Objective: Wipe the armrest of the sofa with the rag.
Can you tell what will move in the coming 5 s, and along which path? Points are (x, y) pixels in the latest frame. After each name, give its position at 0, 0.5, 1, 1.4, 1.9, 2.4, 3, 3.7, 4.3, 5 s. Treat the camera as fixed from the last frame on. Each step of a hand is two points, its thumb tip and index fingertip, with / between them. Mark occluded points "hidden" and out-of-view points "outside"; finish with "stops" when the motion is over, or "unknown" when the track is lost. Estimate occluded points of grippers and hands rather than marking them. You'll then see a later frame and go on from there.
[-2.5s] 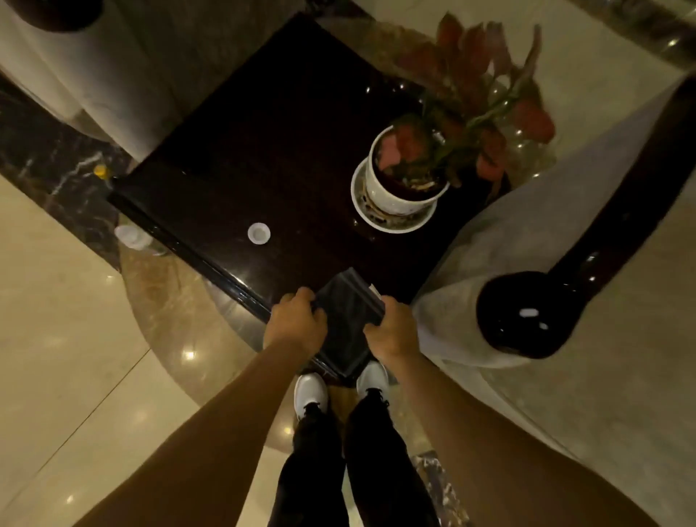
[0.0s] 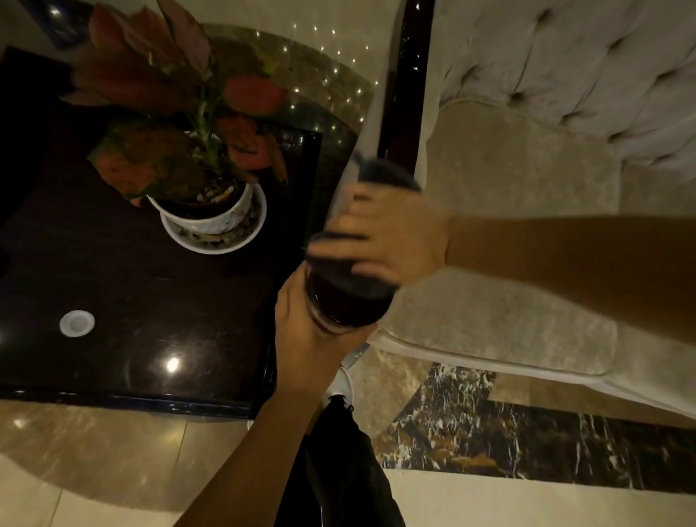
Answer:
dark gray rag: (368, 234) (385, 216) outside outside outside outside outside outside outside outside
left hand: (375, 319)/(306, 258) (404, 284)/(335, 232) (432, 63)/(402, 50) outside outside outside outside outside outside outside
right hand: (350, 259)/(323, 238) (371, 233)/(355, 211) outside/(391, 1) outside outside outside outside outside outside outside

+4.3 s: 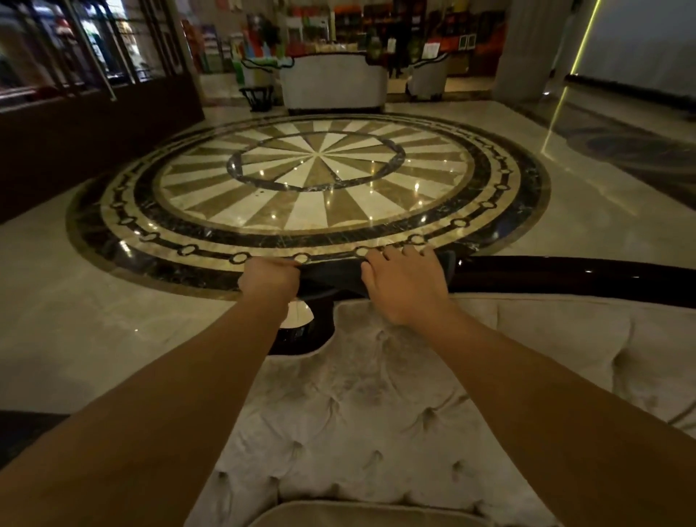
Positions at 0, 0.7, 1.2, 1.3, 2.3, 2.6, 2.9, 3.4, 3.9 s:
dark gray rag: (364, 274) (498, 270) outside outside outside outside outside outside outside
left hand: (296, 269)/(295, 262) (467, 258)/(445, 254) outside outside outside outside outside outside outside
right hand: (367, 263)/(374, 262) (493, 255)/(491, 257) outside outside outside outside outside outside outside

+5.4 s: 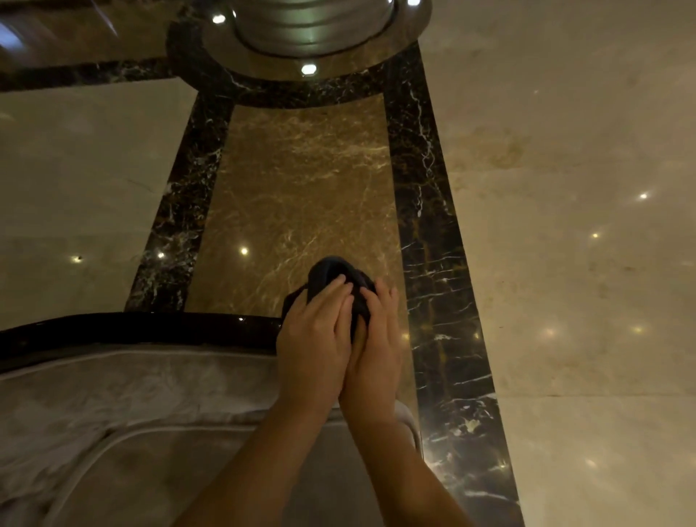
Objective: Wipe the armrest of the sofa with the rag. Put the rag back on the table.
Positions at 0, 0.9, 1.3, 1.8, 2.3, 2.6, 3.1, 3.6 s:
dark gray rag: (332, 289) (340, 320) (404, 392) outside hidden hidden hidden hidden
left hand: (346, 298)/(348, 283) (360, 353)/(355, 318) (379, 372)/(383, 365) outside unknown
right hand: (356, 314)/(360, 286) (375, 342)/(362, 305) (415, 362)/(401, 370) outside unknown

